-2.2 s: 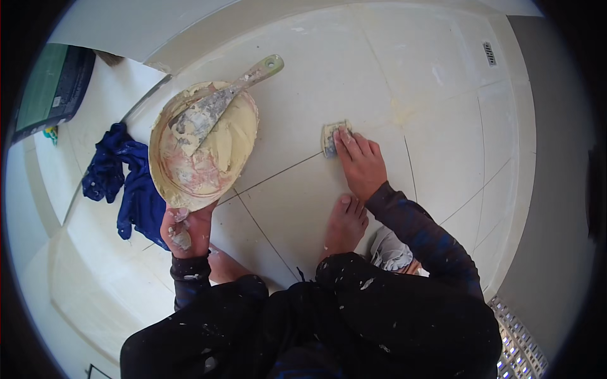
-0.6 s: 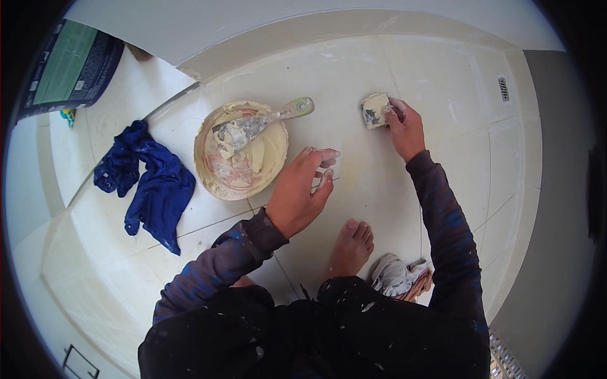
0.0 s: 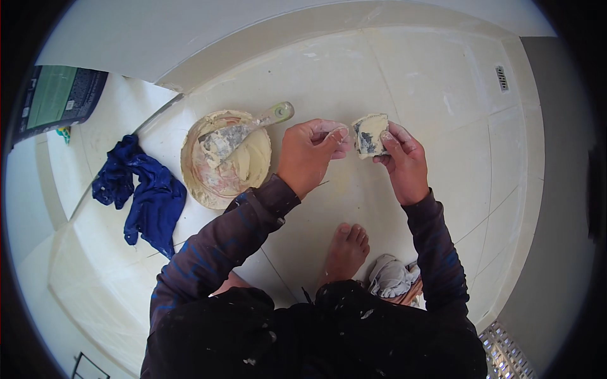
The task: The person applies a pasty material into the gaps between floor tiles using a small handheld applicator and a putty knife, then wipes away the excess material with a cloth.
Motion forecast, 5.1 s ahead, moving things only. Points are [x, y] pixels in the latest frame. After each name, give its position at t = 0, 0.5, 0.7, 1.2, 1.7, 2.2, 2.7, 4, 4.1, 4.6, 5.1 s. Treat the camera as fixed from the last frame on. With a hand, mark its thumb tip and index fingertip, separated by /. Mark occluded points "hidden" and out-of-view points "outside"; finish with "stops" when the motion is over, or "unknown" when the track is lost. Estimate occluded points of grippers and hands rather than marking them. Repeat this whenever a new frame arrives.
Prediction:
small paste-covered grout applicator: [370, 135] [383, 147] [361, 152] [359, 165] [329, 187] [315, 202] [374, 165] [240, 152] [240, 152] [245, 167] [351, 187]
left hand: [342, 130]/[343, 132] [124, 115]/[132, 108] [86, 122]/[78, 111] [110, 140]/[104, 133] [109, 153]/[102, 143] [210, 274]/[209, 264] [219, 279]/[215, 265] [209, 189]/[211, 180] [208, 189]/[211, 180] [204, 192]/[206, 182] [200, 205]/[189, 191]
right hand: [386, 136]/[377, 122] [394, 150]/[386, 135] [369, 155]/[362, 139] [363, 180]/[368, 164] [329, 200]/[331, 181] [315, 213]/[314, 197] [378, 174]/[377, 155] [254, 162]/[251, 157] [256, 164]/[252, 160] [258, 174]/[249, 158] [352, 195]/[360, 180]

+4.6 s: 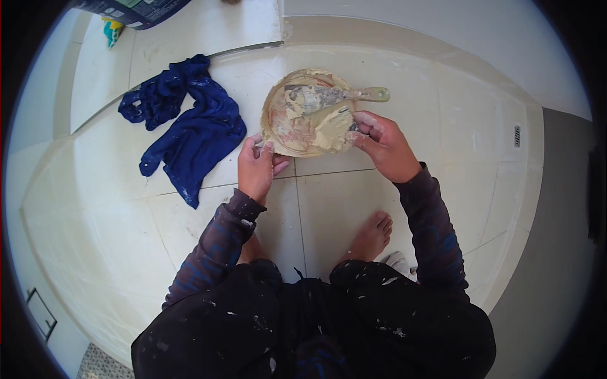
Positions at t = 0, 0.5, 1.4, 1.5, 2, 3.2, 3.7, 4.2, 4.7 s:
round bowl of grout paste: [308, 113] [311, 112] [311, 112] [311, 112] [311, 112] [311, 112] [311, 112] [311, 112] [340, 116]
small paste-covered grout applicator: [337, 129] [392, 185] [374, 189] [335, 189] [380, 191] [393, 205] [394, 206] [388, 207] [388, 206]
left hand: [270, 142]/[271, 135] [259, 154]/[250, 138] [254, 163]/[262, 140] [251, 163]/[258, 142] [278, 205]/[286, 198] [298, 198]/[314, 186] [278, 195]/[293, 183] [298, 185]/[290, 174] [307, 139]/[299, 118]
right hand: [350, 138]/[341, 123] [390, 192]/[401, 181] [372, 196]/[380, 184] [340, 200]/[347, 186] [385, 199]/[381, 189] [398, 214]/[397, 202] [399, 216]/[398, 202] [394, 216]/[392, 202] [393, 216]/[392, 204]

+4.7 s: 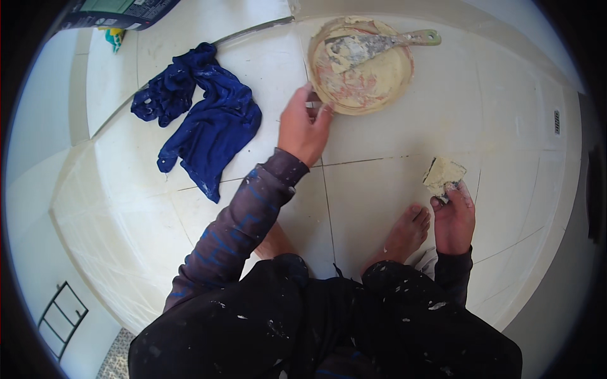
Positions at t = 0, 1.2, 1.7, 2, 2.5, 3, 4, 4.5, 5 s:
round bowl of grout paste: [360, 66] [434, 73] stops
small paste-covered grout applicator: [444, 177] [406, 88] [308, 52] [325, 140] [311, 38] [339, 198] [416, 163] [338, 171] [378, 167]
left hand: [330, 105]/[317, 85] [372, 227]/[401, 213] [274, 94]/[275, 65] [243, 107]/[238, 74] [270, 190]/[275, 161] [277, 200]/[277, 176] [288, 203]/[291, 181] [277, 200]/[277, 182] [275, 198]/[275, 180]
right hand: [452, 189]/[448, 174] [418, 91]/[407, 71] [325, 60]/[311, 46] [338, 151]/[326, 133] [332, 50]/[316, 36] [355, 202]/[340, 184] [413, 174]/[420, 160] [346, 178]/[348, 165] [378, 182]/[382, 166]

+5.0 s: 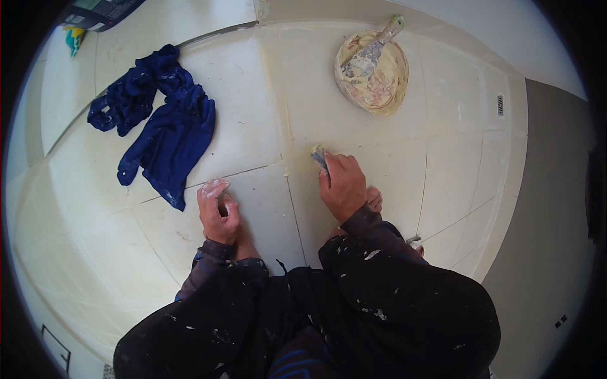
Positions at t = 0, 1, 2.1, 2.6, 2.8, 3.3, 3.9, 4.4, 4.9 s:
small paste-covered grout applicator: [321, 159] [380, 150] [418, 156] [413, 147] [290, 192] [288, 162] [246, 210] [139, 211] [221, 189]
dark blue cloth: [164, 119] [164, 119] [164, 119] [164, 119] [164, 119] [142, 103] [130, 108] stops
left hand: [226, 202]/[224, 184] [219, 200]/[218, 182] [215, 199]/[212, 181] [217, 201]/[214, 184] [215, 198]/[213, 180] [154, 137]/[148, 115] [139, 227]/[126, 212] [198, 306]/[186, 302] [185, 305]/[174, 300]
right hand: [322, 172]/[324, 158] [377, 158]/[381, 146] [410, 160]/[412, 156] [409, 151]/[412, 147] [314, 182]/[316, 169] [287, 176]/[284, 162] [255, 199]/[241, 190] [149, 196]/[141, 205] [232, 173]/[215, 184]

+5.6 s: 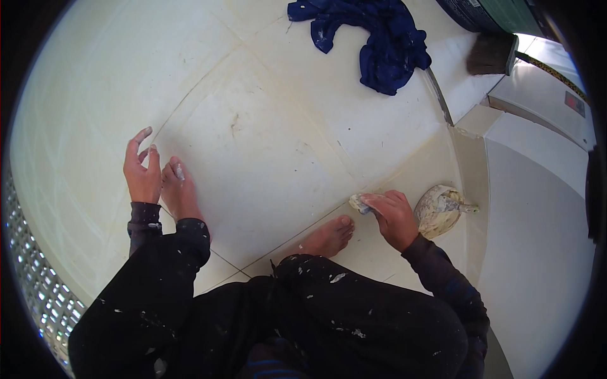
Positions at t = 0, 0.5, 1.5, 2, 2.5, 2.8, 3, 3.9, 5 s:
green-handled putty knife: [455, 206] [455, 206] [455, 206] [455, 206] [455, 206] [455, 206] [455, 206] hidden [444, 194]
small paste-covered grout applicator: [361, 203] [364, 203] [301, 131] [310, 164] [183, 98] [249, 169] [360, 231] [354, 215] [350, 275]
left hand: [149, 146]/[147, 129] [154, 138]/[153, 119] [151, 148]/[149, 131] [119, 186]/[114, 170] [113, 128]/[114, 129] [161, 88]/[159, 92] [171, 107]/[172, 110] [201, 183]/[203, 184] [457, 194]/[457, 196]
right hand: [376, 203]/[365, 193] [374, 213]/[364, 202] [316, 140]/[304, 124] [325, 168]/[309, 158] [199, 113]/[196, 103] [254, 184]/[252, 171] [352, 245]/[356, 231] [351, 228]/[360, 216] [348, 280]/[357, 276]

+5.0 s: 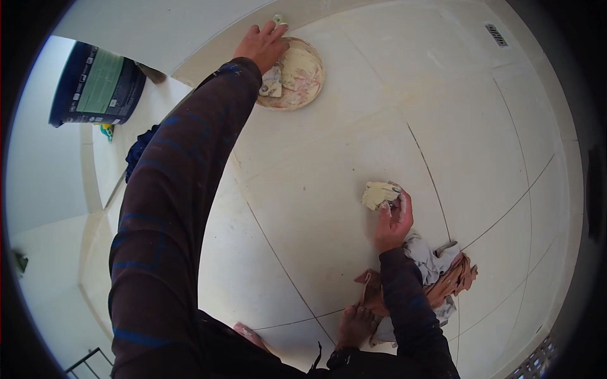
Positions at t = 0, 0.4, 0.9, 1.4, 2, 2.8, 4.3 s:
green-handled putty knife: [274, 66] [230, 104] [218, 246] [241, 231] [284, 286] [248, 225] [264, 253]
small paste-covered grout applicator: [381, 195] [348, 178] [317, 126] [348, 203] [369, 197] stops
left hand: [271, 50]/[281, 45] [211, 91]/[219, 86] [225, 249]/[226, 245] [256, 237]/[246, 224] [304, 310]/[284, 292] [263, 238]/[243, 221] [281, 275]/[263, 257]
right hand: [385, 202]/[393, 183] [352, 184]/[352, 163] [324, 132]/[317, 114] [359, 211]/[354, 187] [375, 205]/[377, 187] [377, 206]/[381, 187] [378, 206]/[381, 190]

